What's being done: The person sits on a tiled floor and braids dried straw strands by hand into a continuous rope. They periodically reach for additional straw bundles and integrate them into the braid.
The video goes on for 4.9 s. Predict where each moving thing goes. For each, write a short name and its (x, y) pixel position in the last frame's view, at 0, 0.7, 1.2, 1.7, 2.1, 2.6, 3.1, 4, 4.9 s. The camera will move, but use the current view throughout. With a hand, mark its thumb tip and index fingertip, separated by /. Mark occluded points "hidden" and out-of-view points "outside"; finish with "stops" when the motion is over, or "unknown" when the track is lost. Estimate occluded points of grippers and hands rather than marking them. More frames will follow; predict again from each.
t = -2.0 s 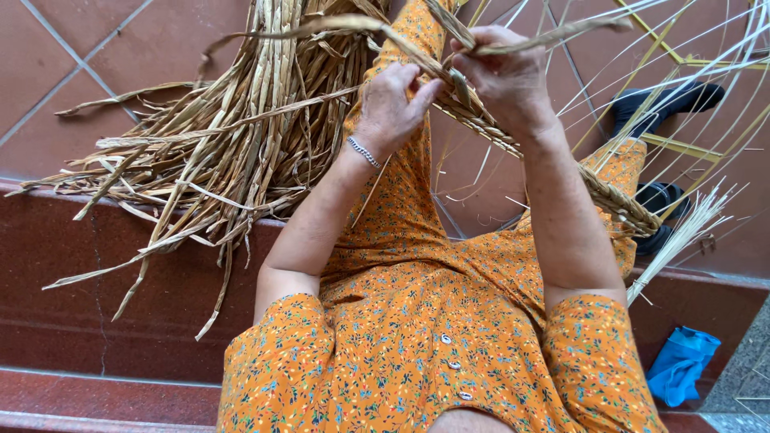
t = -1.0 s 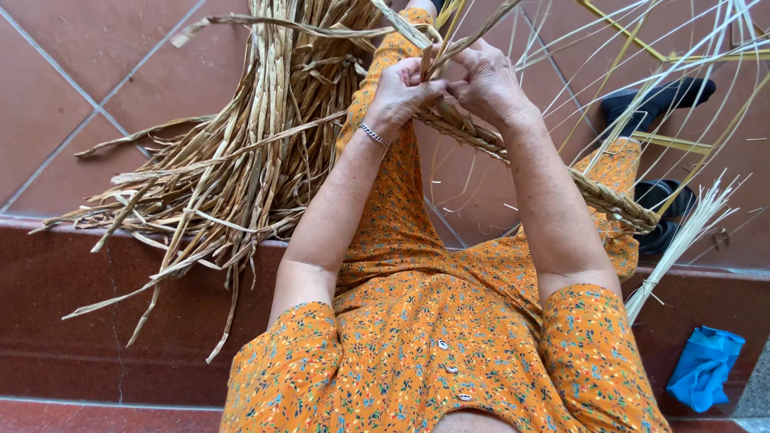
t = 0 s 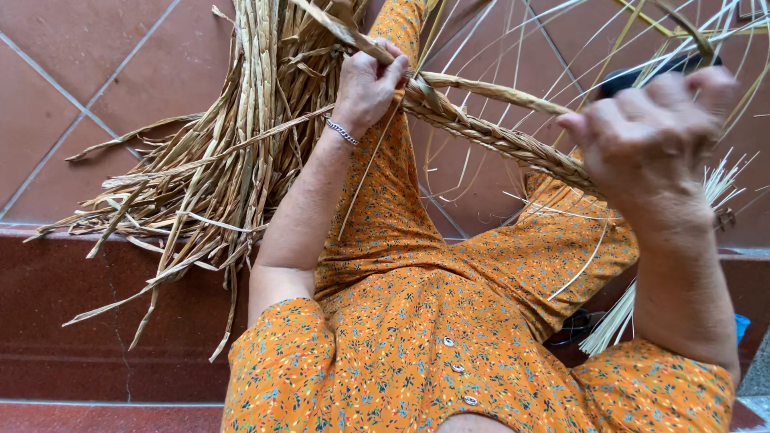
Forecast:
braided straw piece on a spoked frame: (517, 147) (525, 153) (528, 155) (529, 153) (531, 156) (532, 159) (529, 148) (518, 152) (523, 155)
left hand: (406, 61)/(404, 65) (408, 75)/(416, 68) (419, 73)/(418, 62) (427, 66)/(424, 58) (429, 86)/(424, 80) (429, 66)/(430, 46) (448, 78)/(436, 75) (449, 117)/(434, 101) (434, 78)/(446, 75)
right hand: (570, 116)/(601, 127) (457, 227)/(474, 229) (460, 71)/(472, 41) (438, 73)/(439, 67) (443, 71)/(467, 78) (451, 121)/(465, 128) (543, 172)/(568, 156) (514, 88)/(534, 81) (562, 132)/(565, 121)

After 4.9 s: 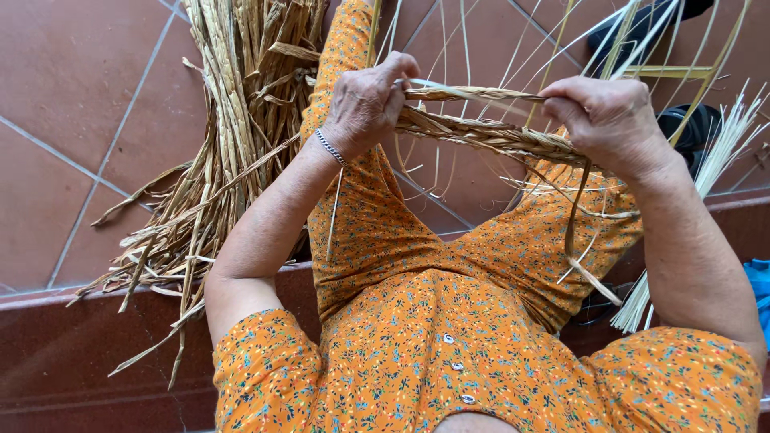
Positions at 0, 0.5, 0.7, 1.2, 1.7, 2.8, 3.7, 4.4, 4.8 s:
left hand: (400, 79)/(410, 74) (349, 44)/(339, 41) (403, 92)/(399, 72) (406, 81)/(403, 78) (415, 86)/(414, 75) (411, 91)/(420, 72) (425, 102)/(425, 91) (425, 85)/(421, 77) (416, 58)/(421, 49)
right hand: (541, 106)/(543, 93) (554, 129)/(563, 115) (489, 101)/(491, 69) (423, 111)/(447, 113) (441, 142)/(453, 129) (468, 109)/(467, 88) (468, 90)/(468, 101) (451, 132)/(473, 140) (547, 171)/(542, 175)

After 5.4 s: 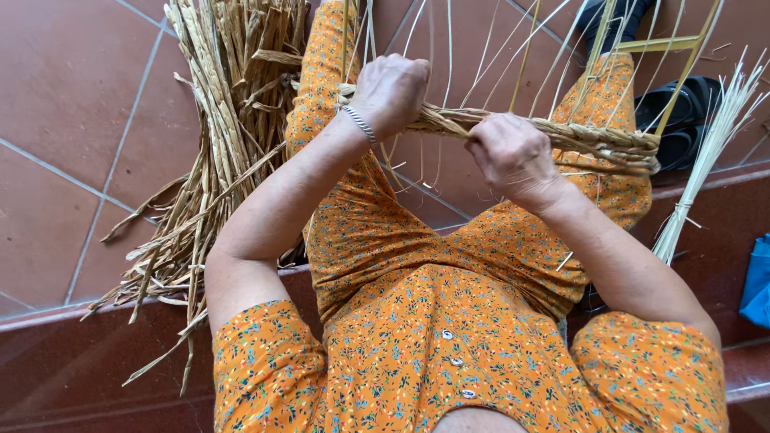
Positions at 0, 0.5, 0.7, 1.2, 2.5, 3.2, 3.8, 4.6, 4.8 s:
left hand: (414, 84)/(413, 82) (418, 106)/(429, 100) (443, 116)/(431, 103) (423, 104)/(418, 94) (441, 123)/(440, 113) (455, 117)/(443, 114) (453, 61)/(445, 66) (440, 97)/(437, 88) (465, 69)/(455, 12)
right hand: (465, 148)/(475, 136) (476, 69)/(488, 66) (497, 98)/(500, 109) (442, 104)/(467, 102) (478, 101)/(488, 102) (473, 112)/(496, 106) unknown

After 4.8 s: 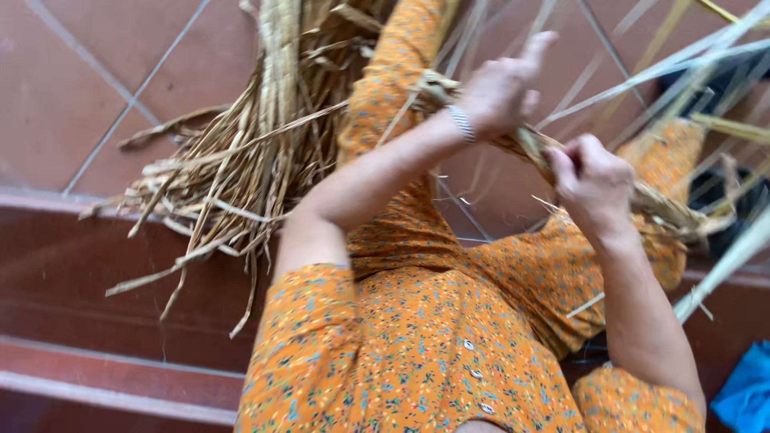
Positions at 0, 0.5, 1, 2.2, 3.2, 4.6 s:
braided straw piece on a spoked frame: (547, 156) (544, 145) (544, 144) (540, 156) (538, 164) (524, 158)
dried straw strand: hidden hidden (291, 23) hidden (626, 227) (584, 212)
left hand: (533, 90)/(545, 30) (321, 29)/(305, 20) (308, 49)/(303, 44) (493, 100)/(495, 82) (480, 105)/(482, 91) (516, 142)/(493, 129)
right hand: (549, 147)/(565, 156) (602, 174)/(611, 177) (569, 157)/(577, 155) unknown

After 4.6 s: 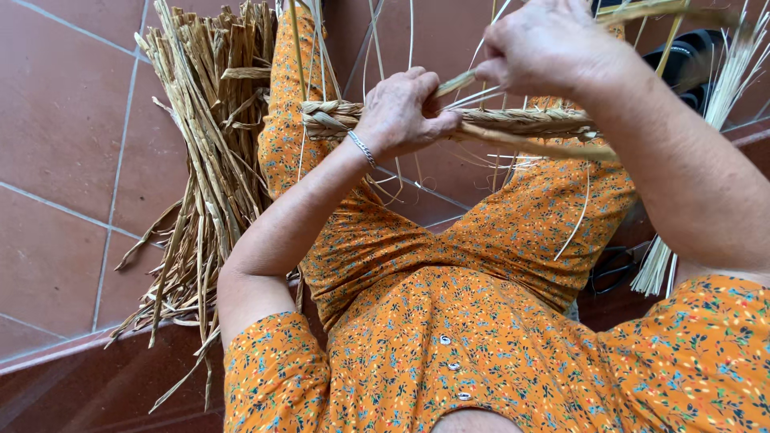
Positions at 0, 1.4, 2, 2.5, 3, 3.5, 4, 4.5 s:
braided straw piece on a spoked frame: (463, 123) (468, 122) (465, 125) (466, 120) (467, 125) (468, 118) (463, 118) (400, 102)
left hand: (448, 111)/(423, 109) (426, 75)/(424, 36) (450, 134)/(440, 113) (447, 108)/(446, 97) (443, 82)/(435, 59) (451, 108)/(464, 85) (446, 79)/(435, 56) (395, 61)/(390, 59)
right hand: (487, 71)/(498, 65) (508, 157)/(527, 128) (502, 71)/(517, 67) (502, 105)/(523, 79) (484, 122)/(500, 122) (518, 123)/(522, 113) (479, 51)/(476, 41) (426, 4)/(416, 17)

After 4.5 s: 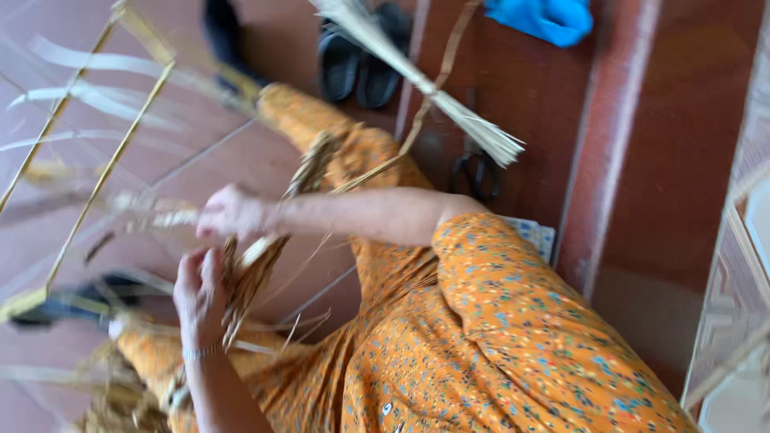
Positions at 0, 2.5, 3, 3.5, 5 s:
braided straw piece on a spoked frame: (253, 265) (193, 238) (224, 252) (269, 233) (278, 246)
dried straw strand: hidden hidden (648, 94) (458, 86) (332, 104)
left hand: (219, 252)/(220, 251) (153, 255)/(146, 266) (194, 254)/(191, 258) (259, 248)/(245, 238) (289, 226)/(254, 206)
right hand: (176, 225)/(188, 230) (616, 108)/(611, 96) (600, 76)/(602, 72) (446, 128)/(449, 126) (255, 170)/(250, 166)

